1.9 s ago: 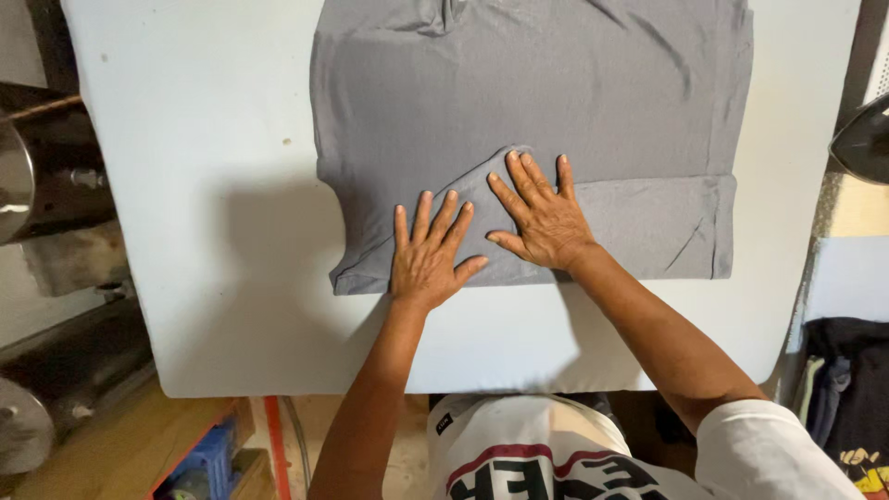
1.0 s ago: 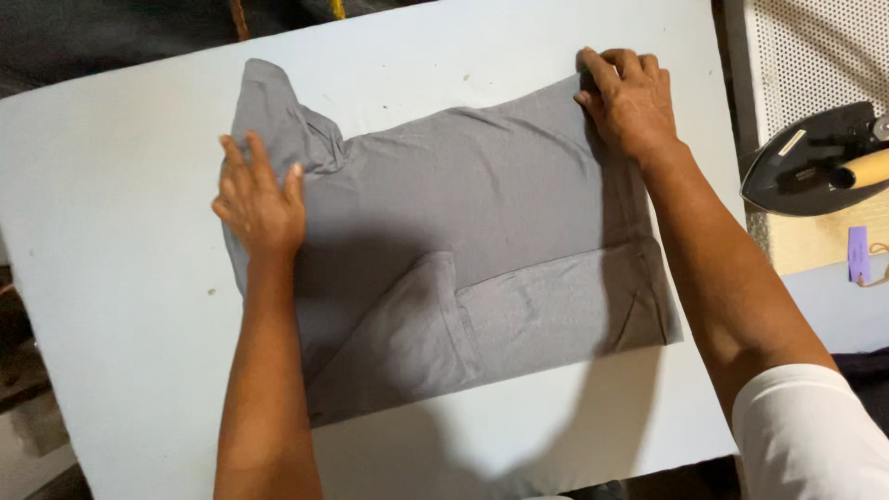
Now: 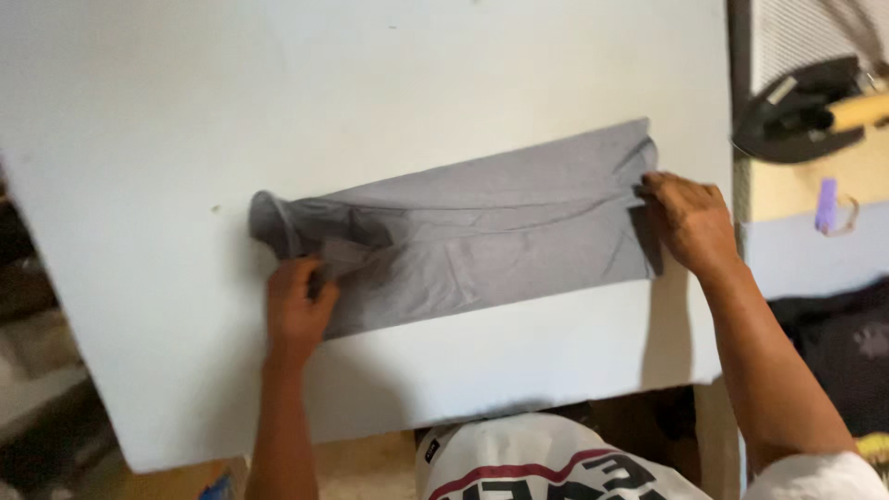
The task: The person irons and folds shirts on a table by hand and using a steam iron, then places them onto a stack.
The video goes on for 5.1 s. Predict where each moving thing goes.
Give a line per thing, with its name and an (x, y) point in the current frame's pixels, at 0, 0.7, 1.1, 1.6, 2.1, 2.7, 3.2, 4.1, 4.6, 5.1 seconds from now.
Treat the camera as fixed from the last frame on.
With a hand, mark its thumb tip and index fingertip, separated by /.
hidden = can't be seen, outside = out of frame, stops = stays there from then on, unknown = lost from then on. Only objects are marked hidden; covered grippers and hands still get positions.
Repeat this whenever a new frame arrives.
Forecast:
gray t-shirt: (465, 236) (446, 250) (442, 233) (440, 244) (445, 232) (470, 231) (469, 227) (455, 228) (452, 231) (443, 236)
left hand: (333, 277)/(319, 257) (354, 321)/(321, 295) (265, 189)/(270, 199) (251, 186)/(254, 191) (275, 189)/(258, 193) (272, 195)/(247, 192) (373, 289)/(363, 270) (322, 231)/(297, 215) (322, 244)/(302, 222) (302, 276)/(310, 253)
right hand: (656, 196)/(654, 182) (592, 211)/(593, 187) (443, 178)/(446, 167) (465, 171)/(473, 161) (556, 152)/(562, 132) (653, 116)/(665, 105) (400, 233)/(406, 211) (401, 243)/(406, 210) (355, 227)/(324, 195) (361, 302)/(358, 296)

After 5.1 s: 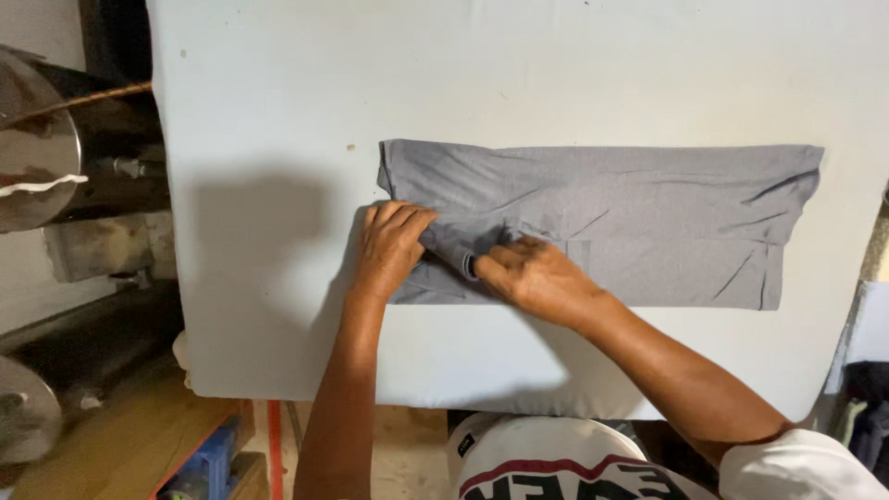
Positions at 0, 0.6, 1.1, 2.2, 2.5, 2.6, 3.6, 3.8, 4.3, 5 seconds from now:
gray t-shirt: (590, 225) (590, 214) (597, 226) (614, 215) (605, 218) (614, 219) (599, 224) (550, 245) (466, 244) (468, 248)
left hand: (415, 237)/(432, 216) (438, 200)/(427, 199) (438, 197)/(428, 199) (612, 202)/(619, 162) (710, 195)/(725, 156) (713, 201)/(727, 153) (800, 323)/(816, 281) (674, 317)/(674, 276) (433, 297)/(430, 293) (420, 294)/(406, 307)
right hand: (491, 275)/(492, 269) (530, 238)/(549, 181) (556, 256)/(552, 198) (750, 237)/(761, 213) (733, 242)/(729, 227) (734, 251)/(733, 237) (782, 171)/(765, 145) (646, 167)/(637, 160) (426, 183)/(415, 157) (407, 172)/(412, 154)

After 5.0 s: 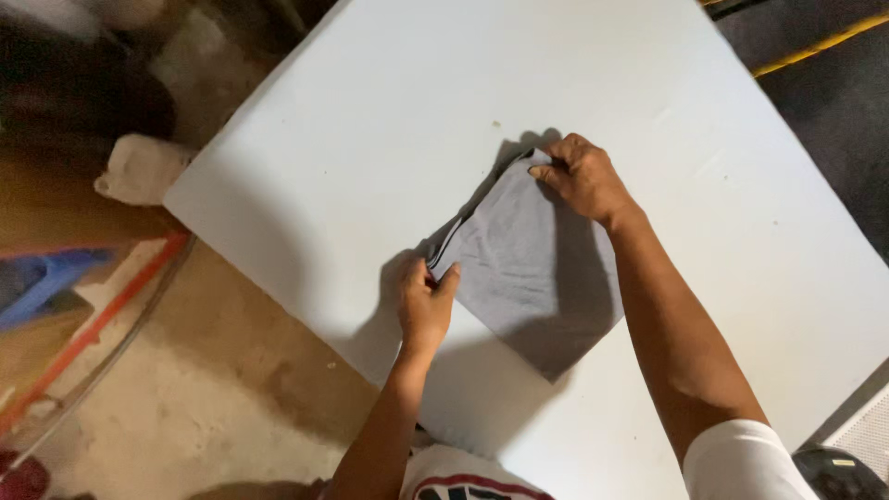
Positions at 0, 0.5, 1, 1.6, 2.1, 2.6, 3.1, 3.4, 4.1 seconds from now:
gray t-shirt: (531, 264) (609, 236) (577, 265) (580, 297) (665, 398) (653, 351) (640, 352) (635, 352) (653, 356)
left hand: (459, 268)/(436, 270) (554, 343)/(565, 312) (616, 376)/(621, 352) (665, 338)/(675, 329) (706, 343)/(694, 337) (696, 283)/(682, 264) (600, 375)/(584, 371) (601, 376)/(586, 365) (707, 269)/(704, 254)
right hand: (536, 169)/(549, 160) (765, 283)/(785, 262) (687, 356)/(690, 343) (624, 405)/(626, 400) (793, 443)/(785, 425) (783, 363)/(785, 360) (681, 467)/(678, 483) (718, 441)/(712, 444) (651, 377)/(687, 347)

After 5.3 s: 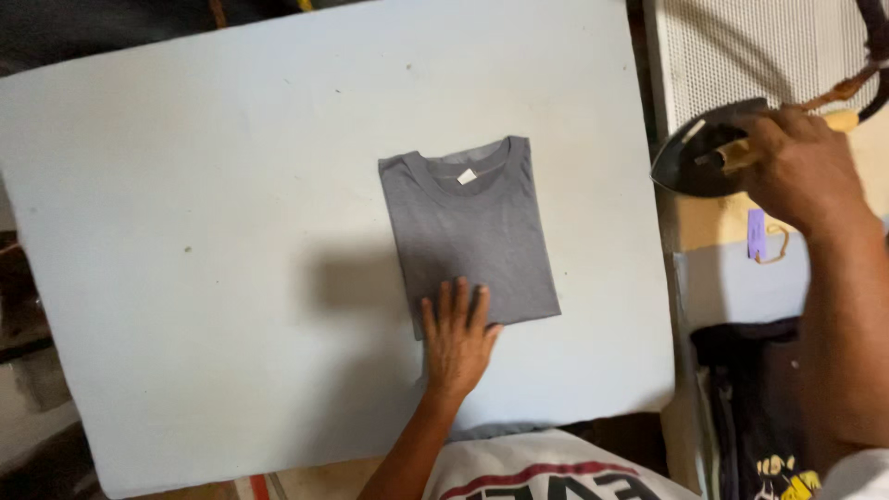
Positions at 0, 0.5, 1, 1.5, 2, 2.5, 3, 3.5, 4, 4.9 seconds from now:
black steam iron with yellow handle: (722, 150) (621, 193) (523, 161) (453, 214) (466, 270) (489, 263) (512, 227) (528, 280) (506, 295) (569, 292)
left hand: (500, 334)/(481, 293) (425, 334)/(418, 341) (415, 333)/(413, 340) (417, 337)/(409, 331) (403, 348)/(398, 336) (395, 314)/(384, 299) (416, 216)/(400, 173) (411, 211)/(400, 173) (424, 346)/(400, 355) (407, 328)/(401, 327)
right hand: (736, 151)/(729, 120) (628, 208)/(634, 171) (495, 137)/(520, 130) (409, 207)/(419, 188) (426, 274)/(433, 265) (466, 268)/(476, 254) (495, 220)/(511, 209) (516, 290)/(516, 277) (502, 308)/(504, 299) (558, 299)/(578, 290)

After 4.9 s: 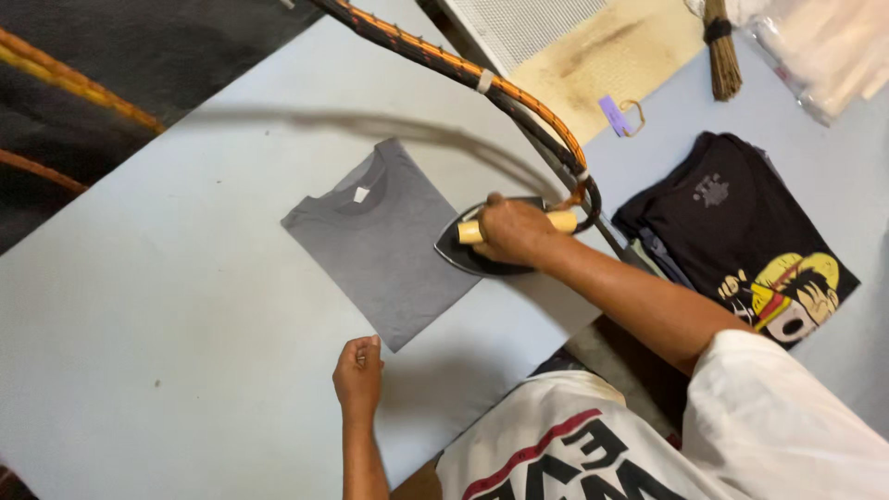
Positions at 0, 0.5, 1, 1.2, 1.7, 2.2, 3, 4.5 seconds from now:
gray t-shirt: (392, 246) (392, 246) (392, 246) (385, 241) (394, 238) (410, 248) (602, 299) (741, 259)
black steam iron with yellow handle: (496, 237) (555, 98) (561, 77) stops
left hand: (378, 338)/(375, 341) (441, 298)/(414, 272) (394, 322)/(350, 320) (407, 312)/(370, 317) (412, 311)/(403, 299) (348, 223)/(321, 198) (581, 273)/(588, 243) (769, 224)/(770, 207)
right hand: (479, 245)/(492, 229) (535, 74)/(565, 65) (472, 238)/(484, 202) (436, 281)/(455, 233) (444, 291)/(451, 308) (452, 288)/(464, 296) (695, 342)/(695, 305) (858, 314)/(855, 314)

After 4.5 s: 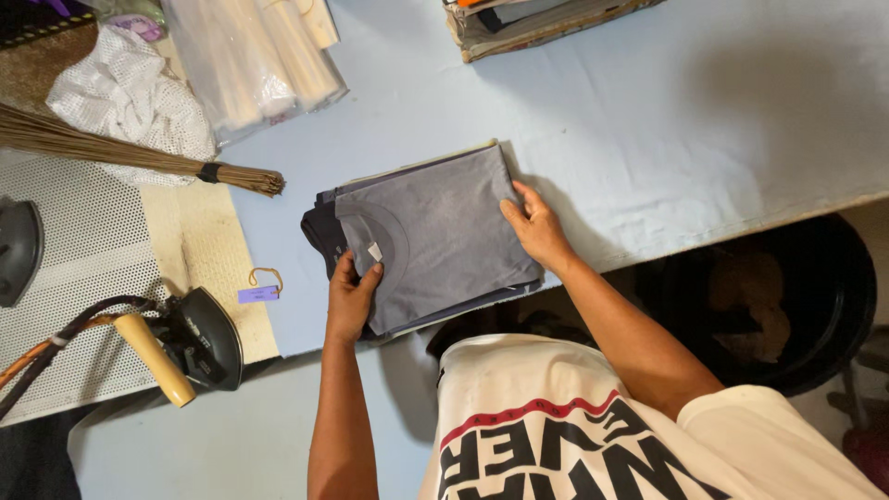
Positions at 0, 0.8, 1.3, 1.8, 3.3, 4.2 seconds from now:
gray t-shirt: (433, 236) (421, 220) stops
olive-brown shirt: (747, 299) (747, 299) (747, 299) (747, 299) (861, 385) outside
left hand: (377, 268)/(368, 247) (451, 233)/(427, 200) (530, 240)/(511, 193) (729, 292)/(745, 260) outside outside
right hand: (502, 208)/(514, 185) (456, 229)/(462, 187) (537, 265)/(540, 250) (706, 317)/(698, 316) outside outside

